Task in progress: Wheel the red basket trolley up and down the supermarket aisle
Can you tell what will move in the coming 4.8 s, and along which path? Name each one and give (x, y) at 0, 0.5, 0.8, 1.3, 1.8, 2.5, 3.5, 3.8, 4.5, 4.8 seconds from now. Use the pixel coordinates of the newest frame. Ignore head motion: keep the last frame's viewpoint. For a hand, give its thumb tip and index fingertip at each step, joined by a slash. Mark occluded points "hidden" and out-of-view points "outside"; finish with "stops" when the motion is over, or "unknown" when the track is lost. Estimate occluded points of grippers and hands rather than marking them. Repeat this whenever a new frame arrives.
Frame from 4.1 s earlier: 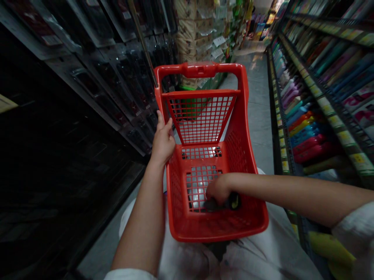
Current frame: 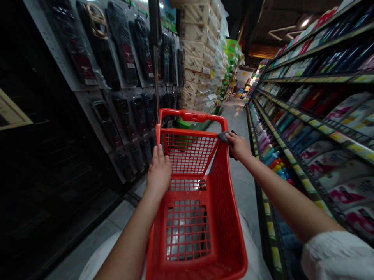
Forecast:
red basket trolley: (193, 191) (193, 190) (193, 189) (194, 194) (198, 196) (199, 198) (197, 198) stops
gray and yellow cleaning cloth: (227, 139) (231, 136) (227, 122) (231, 143) (227, 156) (223, 165) (215, 194) (218, 172) (219, 199) (224, 190)
left hand: (165, 165)/(169, 157) (163, 169)/(171, 157) (164, 167)/(171, 157) (166, 168)/(172, 160) (166, 169)/(170, 157) (167, 170)/(172, 159) (165, 171)/(170, 160) stops
right hand: (230, 143)/(224, 135) (233, 138)/(225, 131) (224, 131)/(221, 128) (224, 153)/(225, 155) (218, 163)/(217, 165) (215, 172)/(213, 170) (203, 208)/(204, 203) (205, 177)/(207, 176) (221, 223)/(218, 224) (216, 204)/(215, 205)

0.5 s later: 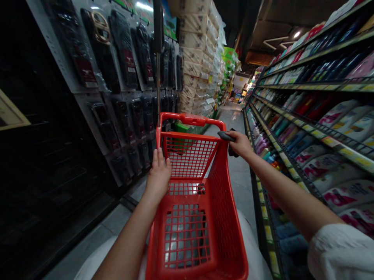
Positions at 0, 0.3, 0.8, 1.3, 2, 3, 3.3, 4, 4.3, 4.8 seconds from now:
red basket trolley: (192, 193) (191, 192) (192, 197) (196, 200) (197, 202) (195, 202) (194, 202) (192, 201) stops
gray and yellow cleaning cloth: (228, 139) (225, 126) (229, 146) (225, 160) (221, 168) (213, 198) (216, 175) (217, 203) (222, 193) (224, 157)
right hand: (231, 142)/(223, 135) (222, 134)/(220, 131) (223, 156)/(223, 159) (217, 166)/(215, 168) (213, 176)/(211, 174) (201, 213)/(202, 207) (204, 180)/(205, 179) (219, 227)/(216, 228) (214, 208)/(213, 209) (217, 172)/(218, 173)

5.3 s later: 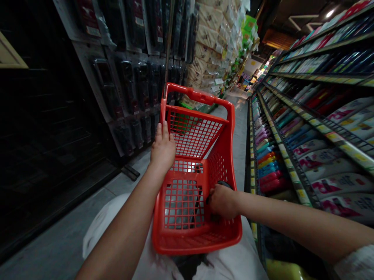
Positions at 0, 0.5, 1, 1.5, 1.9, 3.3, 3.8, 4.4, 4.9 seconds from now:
gray and yellow cleaning cloth: (220, 189) (227, 136) (216, 173) (224, 173) (228, 143) hidden hidden (193, 164) (183, 164)
right hand: (220, 212)/(219, 212) (217, 148)/(216, 150) (216, 190)/(214, 190) (215, 188)/(215, 190) (217, 157)/(217, 156) unknown

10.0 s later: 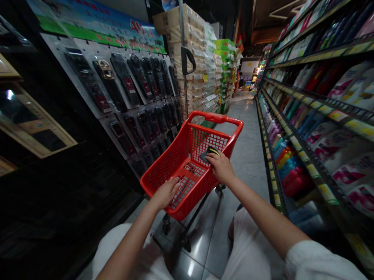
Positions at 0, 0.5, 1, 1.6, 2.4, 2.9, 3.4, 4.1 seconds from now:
red basket trolley: (190, 166) (197, 167) (193, 169) (185, 169) (188, 175) (187, 172) (180, 170) (181, 167)
gray and yellow cleaning cloth: (210, 155) (230, 146) (233, 142) (222, 148) (243, 140) (239, 138) (225, 141) (220, 153)
left hand: (180, 184)/(181, 179) (186, 184)/(187, 184) (174, 187)/(174, 186) (210, 170)/(212, 173) (217, 175)/(218, 175) (215, 173)/(216, 173) (211, 167)/(211, 167) (209, 164)/(210, 165)
right hand: (212, 165)/(204, 159) (231, 158)/(223, 150) (232, 156)/(224, 147) (226, 164)/(216, 153) (239, 151)/(247, 132) (236, 142)/(240, 131) (223, 146)/(225, 135) (217, 158)/(221, 148)

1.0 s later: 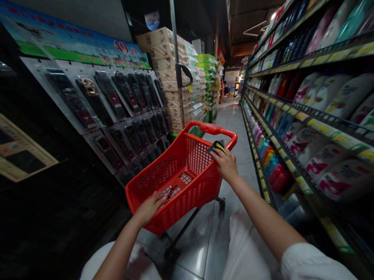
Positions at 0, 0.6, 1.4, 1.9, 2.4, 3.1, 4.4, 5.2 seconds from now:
red basket trolley: (182, 177) (174, 178) (176, 183) (175, 181) (169, 179) (170, 176) (170, 178) (170, 174)
gray and yellow cleaning cloth: (217, 148) (208, 154) (226, 145) (223, 143) (211, 147) (208, 159) (194, 172) (202, 165)
left hand: (165, 198)/(165, 197) (198, 177)/(200, 179) (204, 180)/(206, 180) (202, 179)/(204, 179) (198, 173)/(200, 173) (197, 170)/(199, 171) (183, 163)/(195, 170) (186, 161)/(200, 167)
right hand: (218, 160)/(210, 153) (213, 168)/(203, 159) (224, 155)/(229, 137) (221, 147)/(223, 137) (210, 152)/(211, 141) (206, 164)/(209, 154) (197, 184)/(187, 174) (201, 176)/(193, 166)

